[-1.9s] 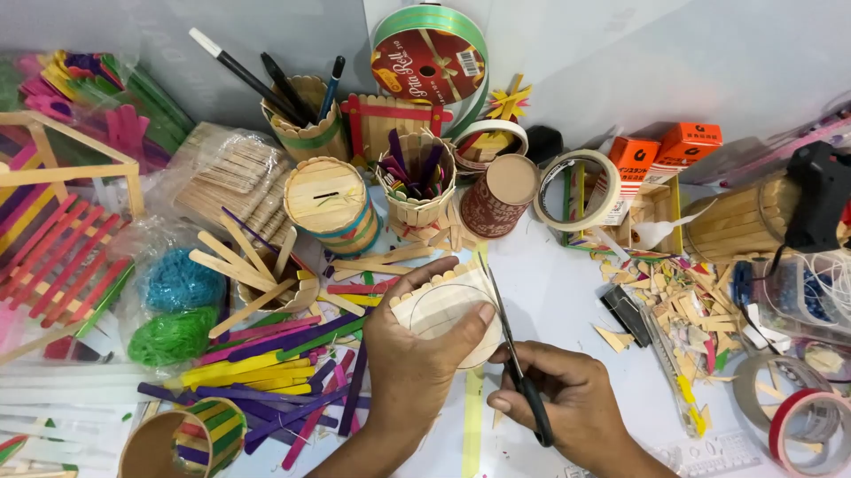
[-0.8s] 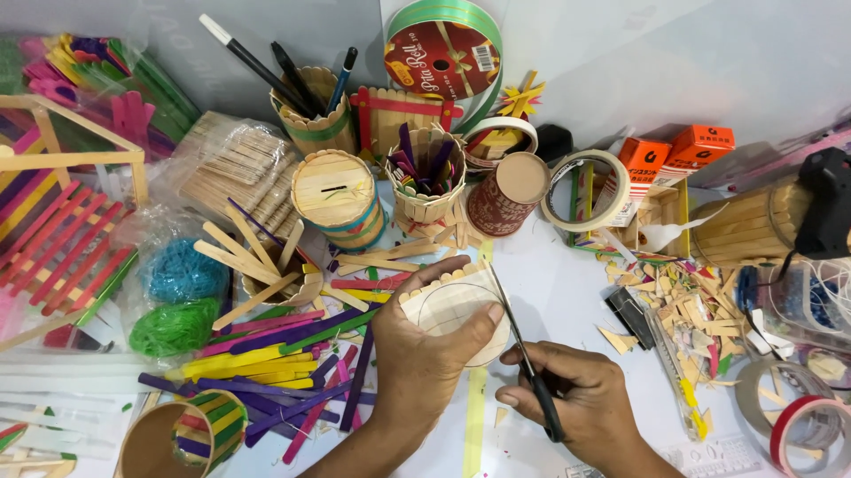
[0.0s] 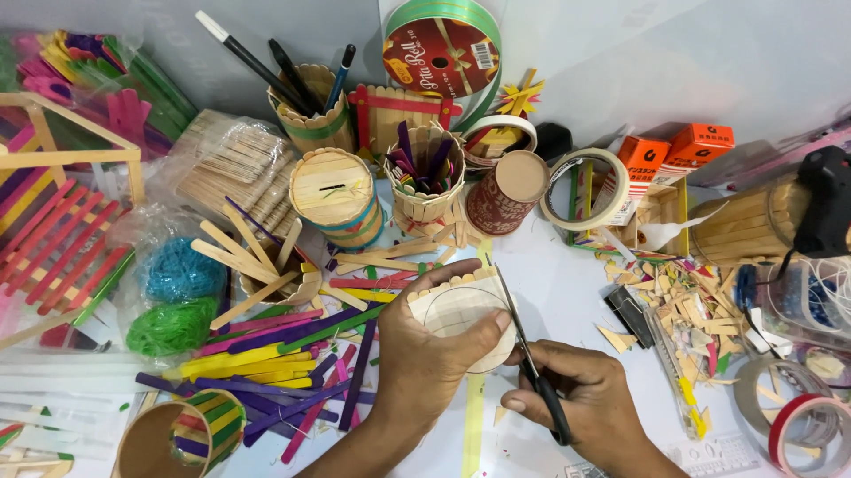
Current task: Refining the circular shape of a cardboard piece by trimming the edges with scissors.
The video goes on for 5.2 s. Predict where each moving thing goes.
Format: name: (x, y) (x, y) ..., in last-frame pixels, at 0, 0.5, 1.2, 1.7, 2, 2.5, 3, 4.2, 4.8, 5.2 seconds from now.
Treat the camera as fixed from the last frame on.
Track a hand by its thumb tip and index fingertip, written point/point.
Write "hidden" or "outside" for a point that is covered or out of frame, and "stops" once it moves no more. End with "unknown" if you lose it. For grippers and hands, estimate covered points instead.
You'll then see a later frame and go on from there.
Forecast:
wooden craft-stick panel with drawn circle: (465, 317) (466, 320) (471, 323) (470, 324) (472, 326) (475, 330) stops
left hand: (505, 316)/(480, 268) (505, 317)/(482, 269) (510, 322)/(489, 275) (509, 323)/(492, 277) (509, 324)/(492, 277) (513, 329)/(496, 281) (512, 335)/(491, 265) (508, 327)/(486, 259) (507, 328)/(487, 264) (506, 329)/(488, 266)
right hand: (503, 399)/(503, 362) (505, 400)/(509, 365) (512, 402)/(510, 365) (512, 401)/(512, 363) (513, 403)/(514, 367) (513, 406)/(513, 365) (510, 408)/(506, 371) (505, 406)/(502, 364) (502, 405)/(507, 384) (504, 404)/(504, 368)

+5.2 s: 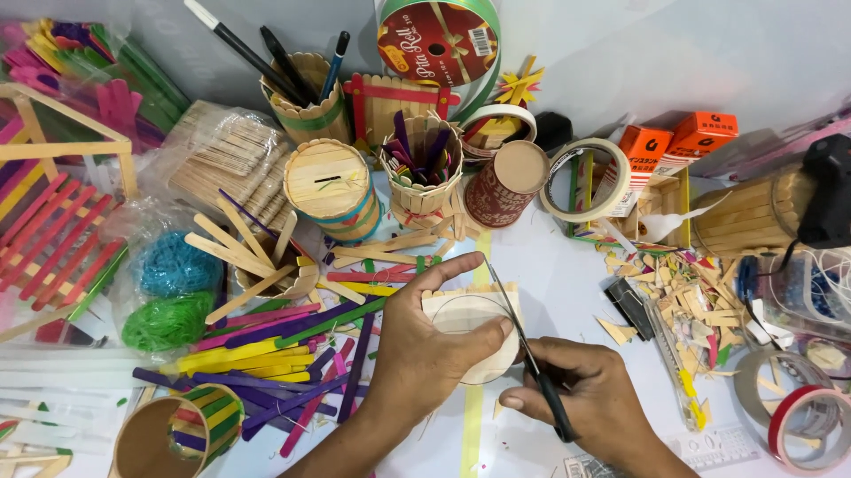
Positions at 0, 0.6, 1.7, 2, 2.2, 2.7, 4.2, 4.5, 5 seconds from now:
left hand: (505, 323)/(487, 259) (506, 324)/(488, 259) (498, 328)/(484, 258) (496, 329)/(483, 260) (496, 331)/(484, 259) (500, 331)/(485, 261) (497, 311)/(472, 242) stops
right hand: (503, 397)/(503, 361) (502, 398)/(507, 356) (506, 406)/(500, 372) (505, 405)/(508, 380) (505, 406)/(509, 384) (504, 409)/(511, 384) (501, 401)/(500, 370) (500, 403)/(504, 378) (502, 402)/(510, 381)

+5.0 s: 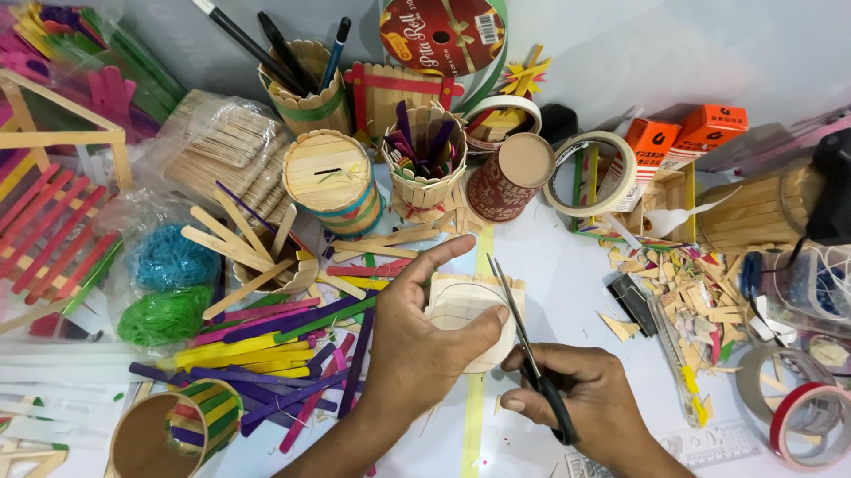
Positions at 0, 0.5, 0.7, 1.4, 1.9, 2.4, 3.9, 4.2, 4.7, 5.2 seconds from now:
wooden craft-stick panel with drawn circle: (472, 320) (478, 327) (480, 328) (479, 330) (493, 307) (491, 313) (495, 316) (496, 316) (492, 309) (493, 307)
black-handled scissors: (528, 356) (530, 356) (530, 357) (532, 360) (541, 343) (537, 346) (542, 347) (539, 342) stops
left hand: (501, 309)/(477, 241) (506, 322)/(489, 248) (506, 326)/(489, 250) (505, 326)/(482, 235) (498, 289)/(470, 231) (514, 308)/(496, 351) (517, 310)/(487, 351) (519, 309)/(498, 351) (511, 302)/(510, 313) (513, 303)/(506, 325)
right hand: (504, 398)/(512, 377) (505, 403)/(530, 401) (505, 407)/(528, 402) (506, 406)/(508, 373) (511, 390)/(532, 334) (504, 399)/(543, 351) (511, 394)/(542, 349) (520, 391)/(543, 347) (522, 398)/(528, 353) (537, 404)/(518, 346)

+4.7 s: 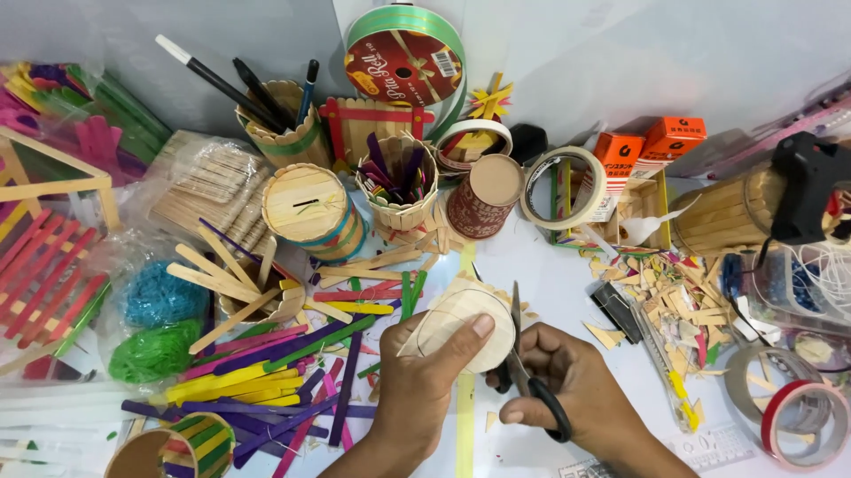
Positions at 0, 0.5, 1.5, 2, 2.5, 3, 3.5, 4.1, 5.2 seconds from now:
wooden craft-stick panel with drawn circle: (468, 327) (469, 325) (474, 332) (474, 336) (473, 335) (473, 334) (472, 334) (480, 345) (477, 344)
black-handled scissors: (515, 356) (520, 352) (525, 356) (526, 353) (526, 353) (527, 353) (528, 354) stops
left hand: (486, 319)/(486, 329) (488, 320)/(483, 341) (495, 329)/(450, 373) (495, 328)/(453, 372) (495, 329)/(442, 371) (494, 327)/(443, 370) (494, 329)/(444, 368) (503, 341)/(468, 376) (499, 340)/(461, 375)
right hand: (504, 414)/(511, 367) (519, 418)/(503, 360) (514, 408)/(509, 386) (510, 406)/(523, 390) (508, 407)/(527, 396) (507, 407)/(529, 396) (508, 409)/(531, 393) (512, 409)/(518, 384) (512, 409)/(539, 394)

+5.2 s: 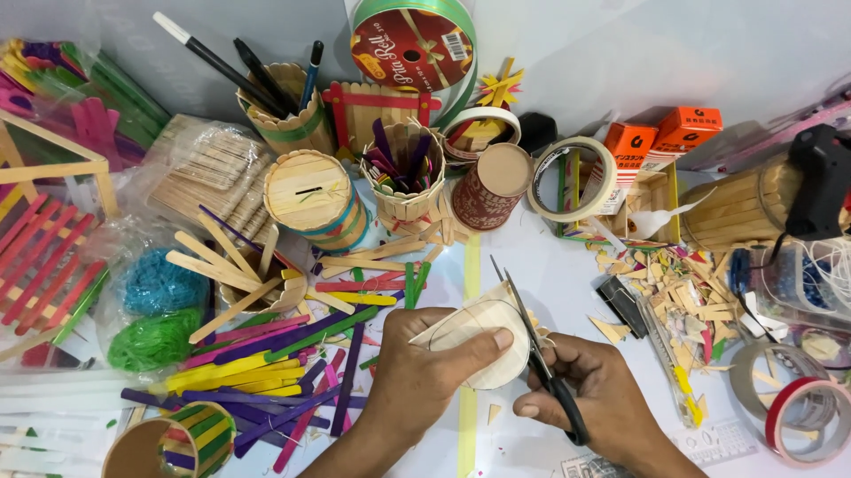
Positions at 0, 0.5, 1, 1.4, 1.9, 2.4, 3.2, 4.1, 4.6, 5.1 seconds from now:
left hand: (505, 335)/(466, 370) (499, 318)/(442, 366) (500, 324)/(448, 367) (505, 330)/(481, 369) (503, 330)/(473, 370) (503, 330)/(476, 368) (485, 306)/(483, 342) (495, 315)/(474, 361) (493, 316)/(485, 352) (492, 315)/(471, 355)

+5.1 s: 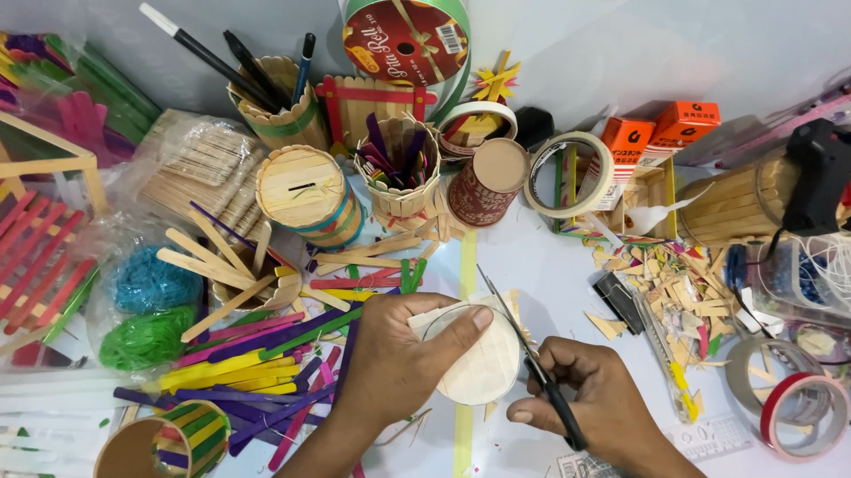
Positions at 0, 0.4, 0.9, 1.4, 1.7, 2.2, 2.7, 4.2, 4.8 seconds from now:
left hand: (488, 311)/(467, 351) (484, 312)/(460, 351) (483, 308)/(471, 340) (498, 323)/(468, 365) (496, 323)/(461, 364) (493, 324)/(464, 361) (490, 324)/(440, 365) (489, 315)/(486, 342) (488, 318)/(475, 349)
right hand: (509, 411)/(550, 395) (504, 412)/(552, 398) (503, 398)/(545, 390) (512, 409)/(525, 389) (512, 412)/(538, 394) (508, 411)/(545, 397) stops

